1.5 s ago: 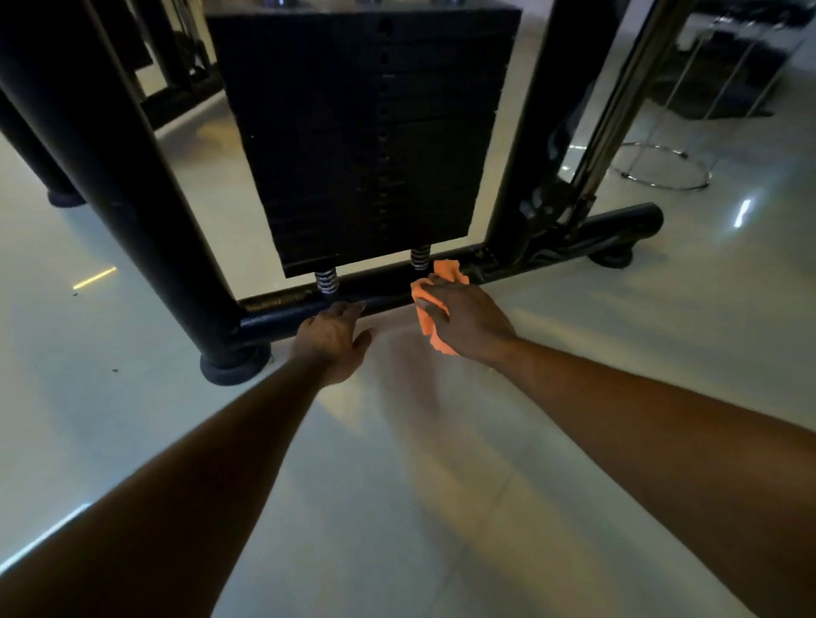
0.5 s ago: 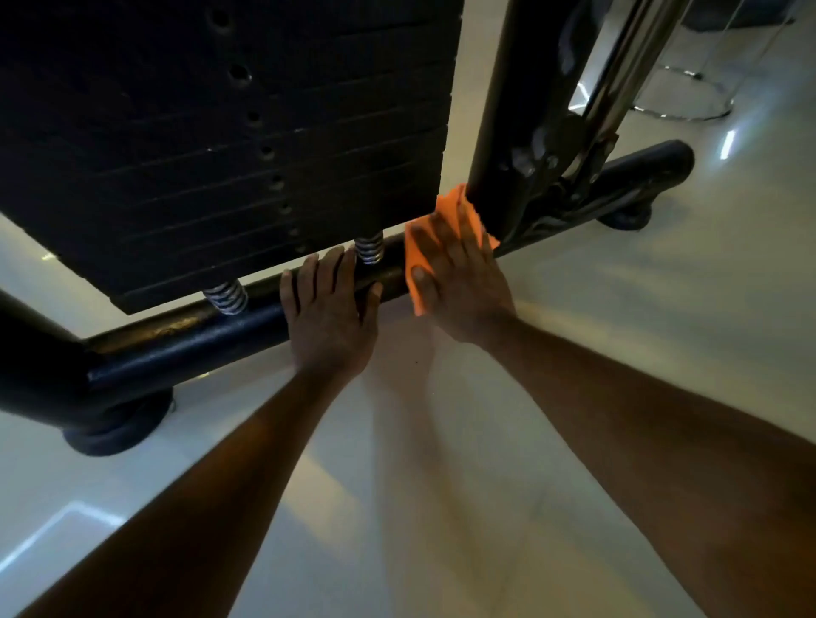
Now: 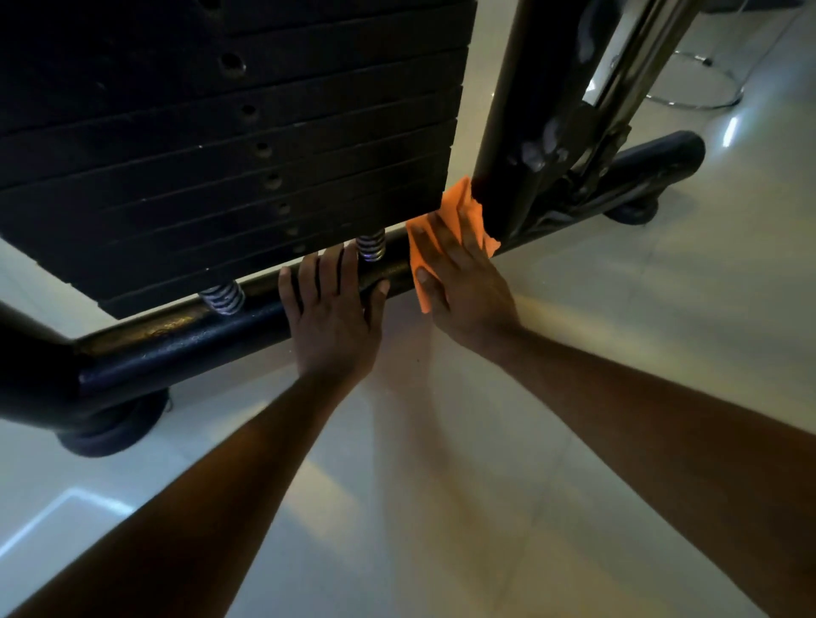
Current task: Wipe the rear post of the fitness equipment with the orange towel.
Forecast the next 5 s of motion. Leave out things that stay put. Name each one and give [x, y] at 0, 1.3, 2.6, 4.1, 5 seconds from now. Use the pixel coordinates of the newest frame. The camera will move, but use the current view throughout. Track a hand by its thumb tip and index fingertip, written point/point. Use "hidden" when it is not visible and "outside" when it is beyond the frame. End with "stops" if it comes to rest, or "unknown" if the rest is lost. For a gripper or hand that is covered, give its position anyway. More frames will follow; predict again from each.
orange towel: [450, 236] [556, 212] [565, 206] [678, 155] [660, 161]
left hand: [377, 284]/[343, 247] [495, 232]/[455, 203] [498, 242]/[456, 210] [595, 194]/[557, 173] [591, 197]/[558, 173]
right hand: [425, 269]/[424, 221] [524, 242]/[542, 194] [543, 235]/[531, 203] [651, 171]/[645, 143] [629, 192]/[628, 155]

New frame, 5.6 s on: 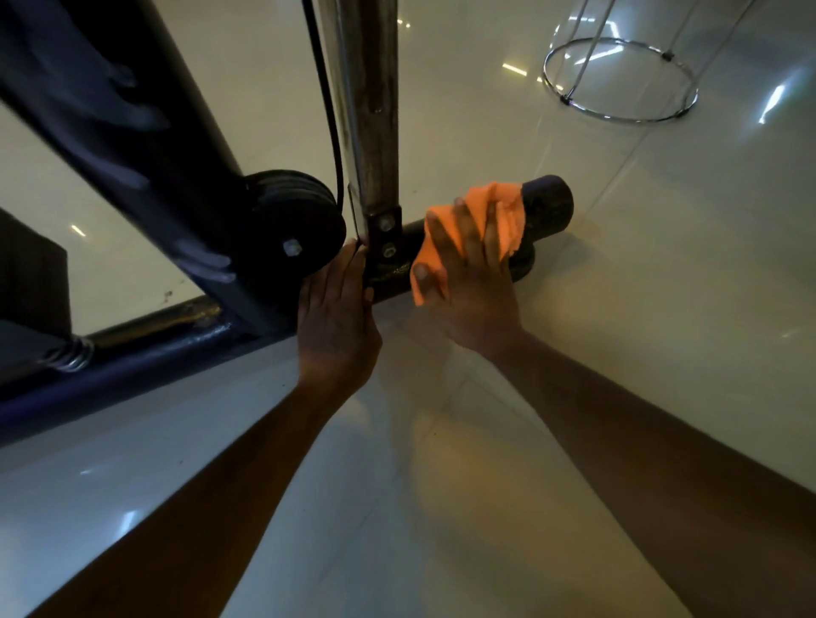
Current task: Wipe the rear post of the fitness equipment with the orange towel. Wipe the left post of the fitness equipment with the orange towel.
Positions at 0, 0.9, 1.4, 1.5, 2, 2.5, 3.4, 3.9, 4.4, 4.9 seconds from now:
orange towel: [469, 233] [482, 412] hidden hidden hidden hidden hidden hidden hidden hidden
left hand: [358, 291]/[353, 244] [313, 434]/[306, 364] unknown
right hand: [422, 265]/[438, 215] [448, 439]/[436, 381] unknown

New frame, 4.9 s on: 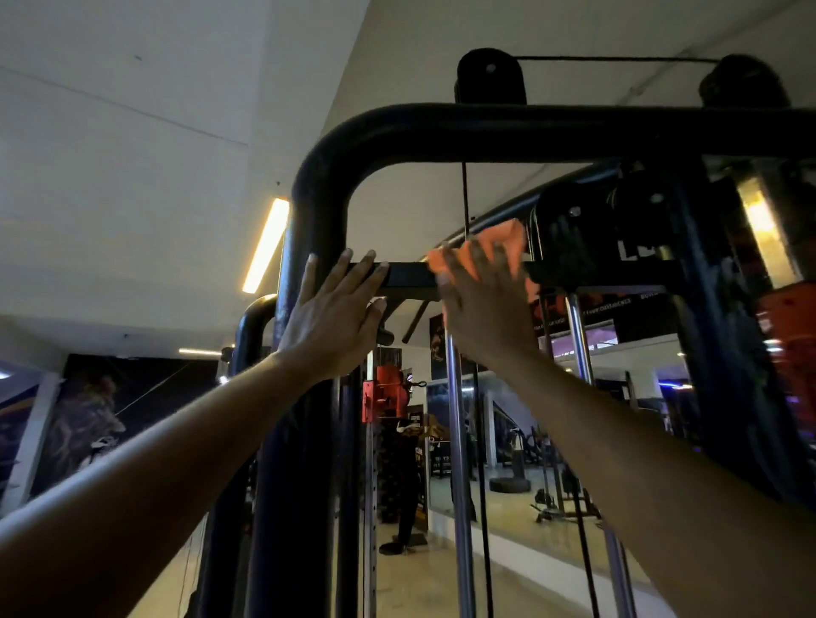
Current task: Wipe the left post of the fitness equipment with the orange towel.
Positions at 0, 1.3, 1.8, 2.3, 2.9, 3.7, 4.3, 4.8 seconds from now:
orange towel: [485, 265] [602, 237] [601, 232] [600, 226] [643, 275] [741, 263] [711, 215] [708, 206]
left hand: [381, 299]/[380, 259] [556, 246]/[552, 249] [529, 202]/[531, 232] [535, 208]/[543, 238] [598, 283]/[576, 246] [665, 241]/[658, 204] [660, 229]/[644, 191] [664, 235]/[646, 195]
right hand: [445, 276]/[449, 240] [574, 249]/[578, 207] unknown

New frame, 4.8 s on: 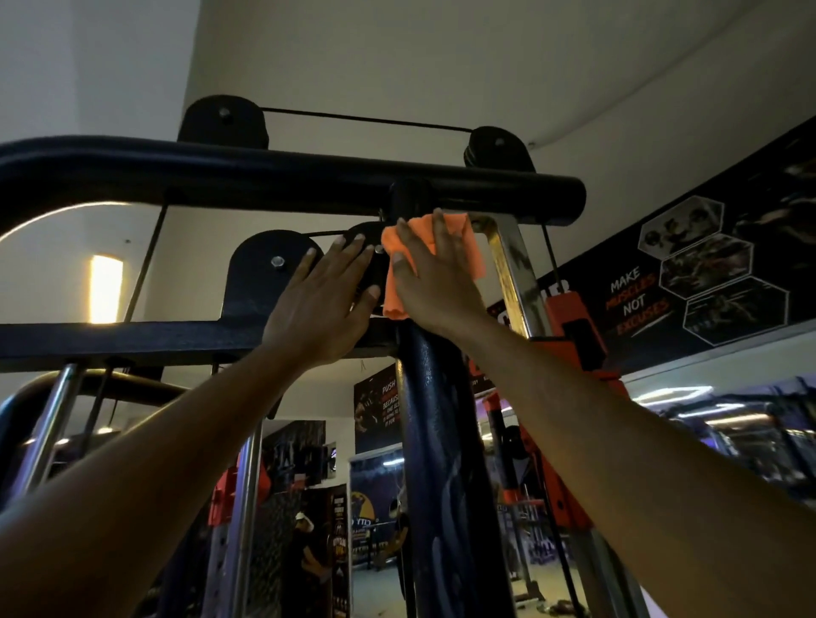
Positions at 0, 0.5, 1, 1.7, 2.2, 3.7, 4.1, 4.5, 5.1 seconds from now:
orange towel: [431, 257] [437, 292] [442, 343] [438, 340] [433, 306] [449, 406] [457, 527] [466, 600] outside
left hand: [374, 288]/[366, 244] [373, 297]/[368, 259] [370, 356]/[370, 308] [372, 356]/[374, 308] [373, 346]/[378, 299] [393, 379]/[411, 387] [395, 392]/[420, 395] [396, 417]/[411, 403] [419, 441]/[409, 420]
right hand: [398, 254]/[405, 215] [402, 287]/[413, 244] [403, 339]/[410, 290] [410, 334]/[423, 286] [412, 290]/[428, 249] [424, 399]/[444, 346] [430, 521]/[449, 448] [435, 600]/[458, 512] outside/[474, 541]

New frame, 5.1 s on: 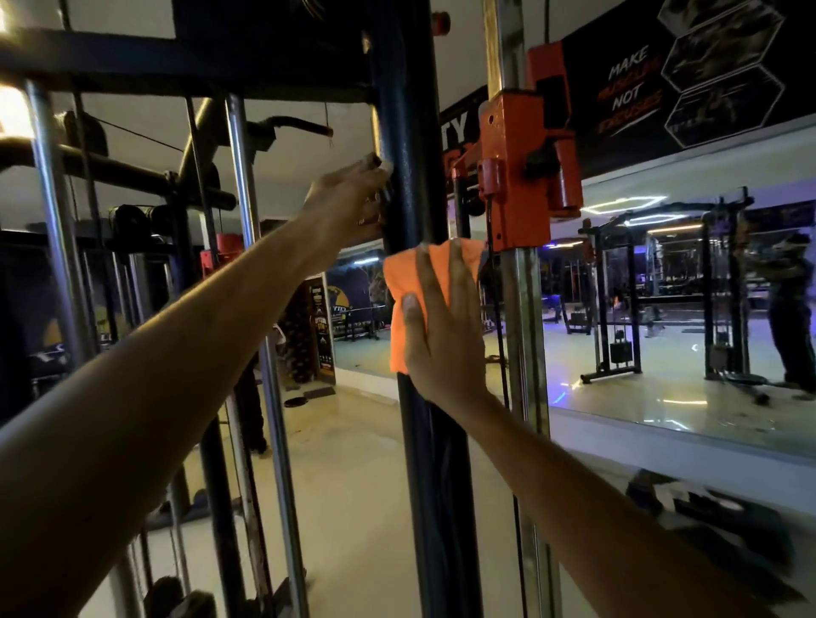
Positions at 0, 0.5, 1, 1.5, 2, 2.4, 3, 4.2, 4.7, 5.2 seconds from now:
orange towel: [431, 293] [439, 355] [442, 387] [443, 401] [439, 388] [437, 345] [443, 384] [451, 522] stops
left hand: [390, 172]/[381, 163] [397, 209]/[392, 197] [393, 251]/[387, 240] [399, 285]/[392, 274] [400, 310]/[395, 300] [400, 315]/[395, 308] [409, 349]/[394, 340] [412, 446]/[406, 425] [420, 473]/[410, 454] [419, 497]/[424, 494]
right hand: [413, 295]/[429, 245] [421, 361]/[440, 311] [421, 399]/[439, 350] [423, 412]/[442, 362] [423, 400]/[442, 351] [420, 347]/[440, 301] [424, 390]/[444, 343] [431, 537]/[454, 490] stops

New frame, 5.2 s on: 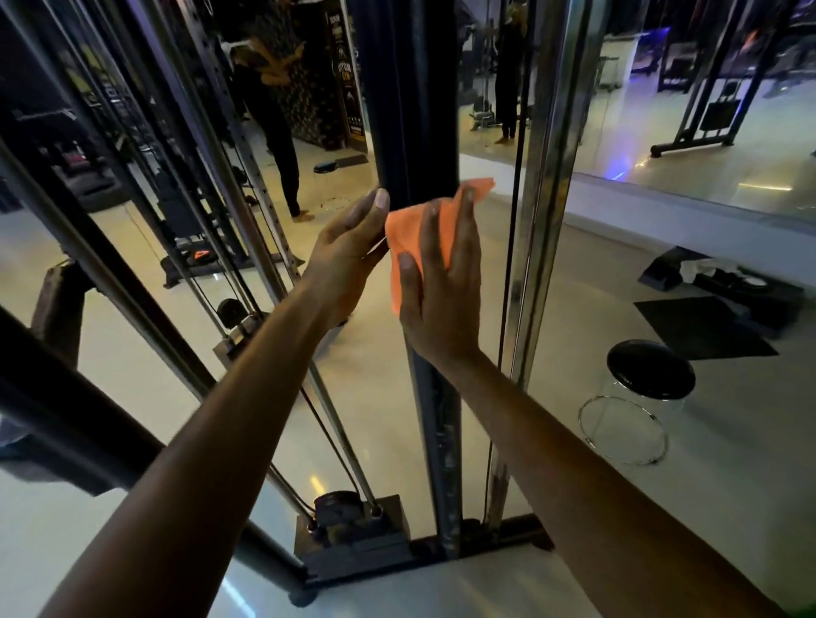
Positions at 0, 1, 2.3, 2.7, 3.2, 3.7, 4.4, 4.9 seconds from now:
orange towel: [433, 237] [438, 300] [445, 419] [445, 432] [447, 470] [446, 481] [449, 483] [449, 489]
left hand: [390, 209]/[404, 213] [410, 272]/[404, 265] [410, 358]/[425, 342] [417, 379]/[427, 356] [422, 417]/[421, 384] [417, 436]/[419, 407] [425, 449]/[417, 416] [420, 458]/[421, 432]
right hand: [404, 255]/[438, 204] [411, 311]/[440, 273] [428, 427]/[446, 397] [427, 436]/[445, 411] [434, 470]/[449, 447] [433, 483]/[445, 462] [436, 483]/[449, 463] [438, 490]/[451, 471]

